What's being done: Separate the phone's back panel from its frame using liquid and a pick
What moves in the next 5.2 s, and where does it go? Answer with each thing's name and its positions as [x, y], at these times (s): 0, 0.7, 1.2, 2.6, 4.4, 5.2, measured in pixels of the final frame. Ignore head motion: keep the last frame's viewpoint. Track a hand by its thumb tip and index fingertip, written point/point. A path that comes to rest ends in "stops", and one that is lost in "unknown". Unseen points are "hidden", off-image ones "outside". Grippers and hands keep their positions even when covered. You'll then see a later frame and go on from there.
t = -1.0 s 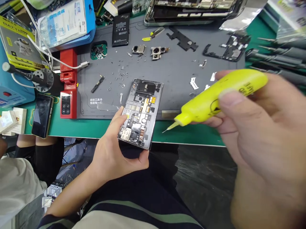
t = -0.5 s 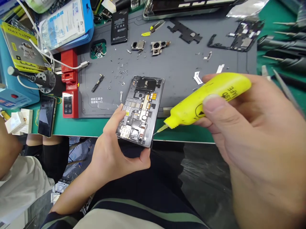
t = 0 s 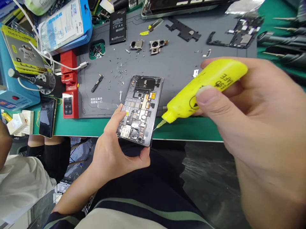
yellow squeeze bottle: [205, 90] [194, 81] [189, 79] [199, 67] [210, 77] [207, 69]
left hand: [141, 145]/[125, 111] [142, 144]/[126, 111] [143, 145]/[126, 111] [143, 146]/[125, 112] [139, 154]/[112, 113] [139, 154]/[112, 114]
right hand: [187, 93]/[197, 71] [186, 83]/[180, 65] [182, 81]/[175, 69] [191, 65]/[188, 62] [195, 91]/[211, 52] [193, 80]/[206, 52]

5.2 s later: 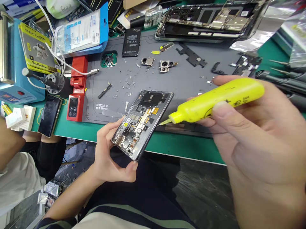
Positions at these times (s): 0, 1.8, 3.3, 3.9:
yellow squeeze bottle: [217, 101] outside hidden hidden
left hand: [139, 166]/[118, 124] [142, 163]/[121, 125] [142, 159]/[135, 127] [144, 159]/[135, 126]
right hand: [202, 106]/[215, 81] [193, 175]/[205, 160] [148, 152]/[154, 124] [149, 152]/[155, 124]

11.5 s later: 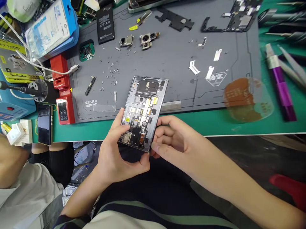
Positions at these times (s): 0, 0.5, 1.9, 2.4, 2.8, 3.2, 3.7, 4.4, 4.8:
right hand: [149, 140]/[148, 130] [149, 140]/[145, 127] [148, 142]/[144, 128] [148, 143]/[145, 127] [147, 143]/[146, 127] [147, 142]/[148, 130] [149, 132]/[148, 124] [152, 133]/[149, 127] [153, 134]/[150, 128]

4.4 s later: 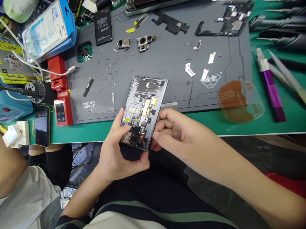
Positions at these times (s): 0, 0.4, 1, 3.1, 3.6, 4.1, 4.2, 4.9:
opened smartphone: [143, 113] [143, 113] [143, 112] [121, 108] [102, 105] [112, 106] [113, 106] [119, 111]
orange and clear plastic pick: [241, 102] [241, 102] [241, 102] [241, 102] [191, 123] [146, 142] [141, 145] [135, 140]
left hand: [143, 151]/[131, 125] [143, 150]/[131, 126] [145, 150]/[131, 123] [110, 155]/[102, 123] [79, 135]/[92, 123] [94, 146]/[97, 124] [96, 148]/[99, 124] [109, 153]/[103, 126]

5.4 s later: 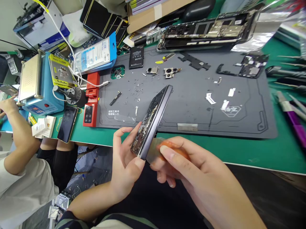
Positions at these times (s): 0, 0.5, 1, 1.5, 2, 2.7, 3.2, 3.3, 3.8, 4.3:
opened smartphone: [152, 122] [155, 126] [153, 123] [153, 122] [154, 122] [158, 125] [159, 127] stops
orange and clear plastic pick: [165, 151] [172, 155] [171, 150] [173, 151] [174, 151] [181, 146] [186, 143] [186, 147] [184, 147] [189, 144]
left hand: [145, 154]/[131, 132] [156, 158]/[133, 134] [148, 152]/[132, 133] [149, 152]/[132, 133] [150, 156]/[132, 133] [158, 162]/[139, 136] [162, 164]/[139, 137] stops
right hand: [157, 144]/[157, 157] [166, 146]/[168, 158] [162, 144]/[167, 159] [167, 147]/[168, 162] [168, 148]/[166, 162] [177, 142]/[172, 155] [183, 140]/[178, 153] [182, 145]/[176, 159] [176, 144]/[174, 155] [180, 141]/[178, 152]

